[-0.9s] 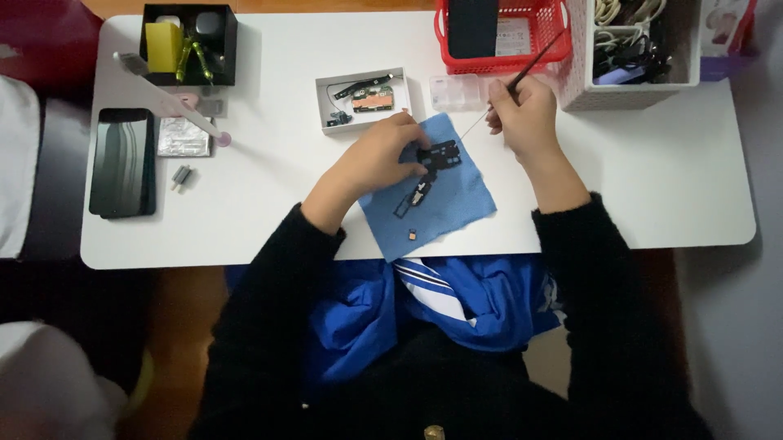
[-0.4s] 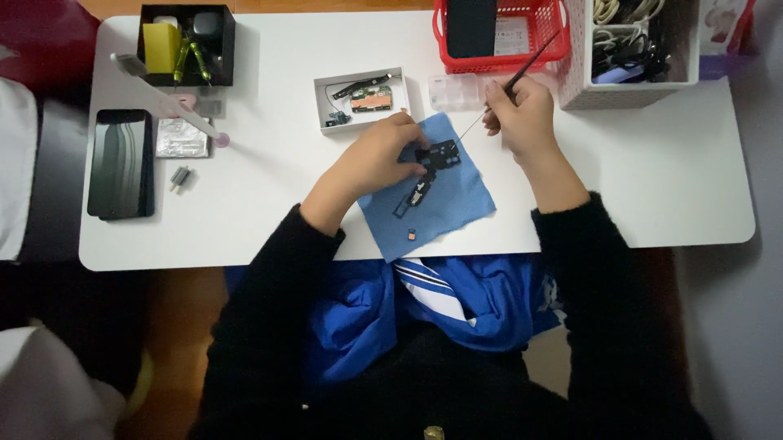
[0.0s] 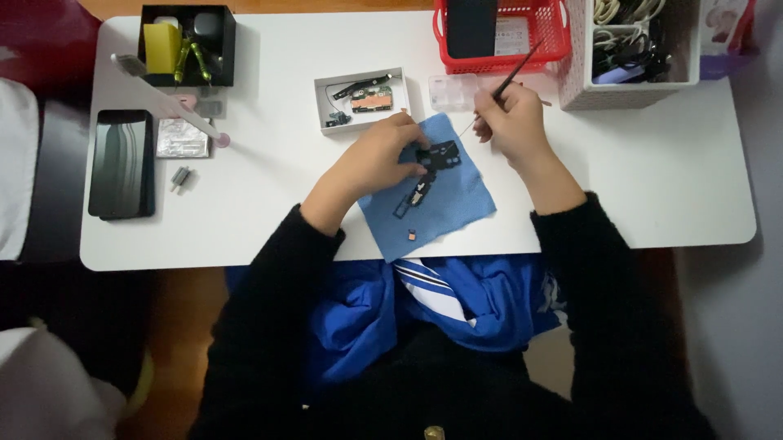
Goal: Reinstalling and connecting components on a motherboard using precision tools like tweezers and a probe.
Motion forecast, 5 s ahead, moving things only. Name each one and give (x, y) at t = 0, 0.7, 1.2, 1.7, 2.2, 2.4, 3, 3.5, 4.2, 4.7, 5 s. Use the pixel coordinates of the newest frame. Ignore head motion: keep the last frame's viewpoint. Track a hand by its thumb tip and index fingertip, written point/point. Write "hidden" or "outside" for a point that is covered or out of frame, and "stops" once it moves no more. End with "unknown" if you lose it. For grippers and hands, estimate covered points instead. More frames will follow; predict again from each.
thin dark-handled metal probe: (497, 94) (490, 99) (489, 100) (488, 99) (488, 99) (482, 103) (485, 102) (483, 105) (493, 97) (487, 101) (485, 103)
right hand: (477, 92)/(477, 106) (472, 98)/(471, 110) (469, 98)/(469, 111) (464, 97)/(470, 115) (463, 96)/(466, 113) (460, 99)/(465, 115) (460, 98)/(465, 113) (458, 99)/(463, 116) (468, 92)/(474, 109) stops

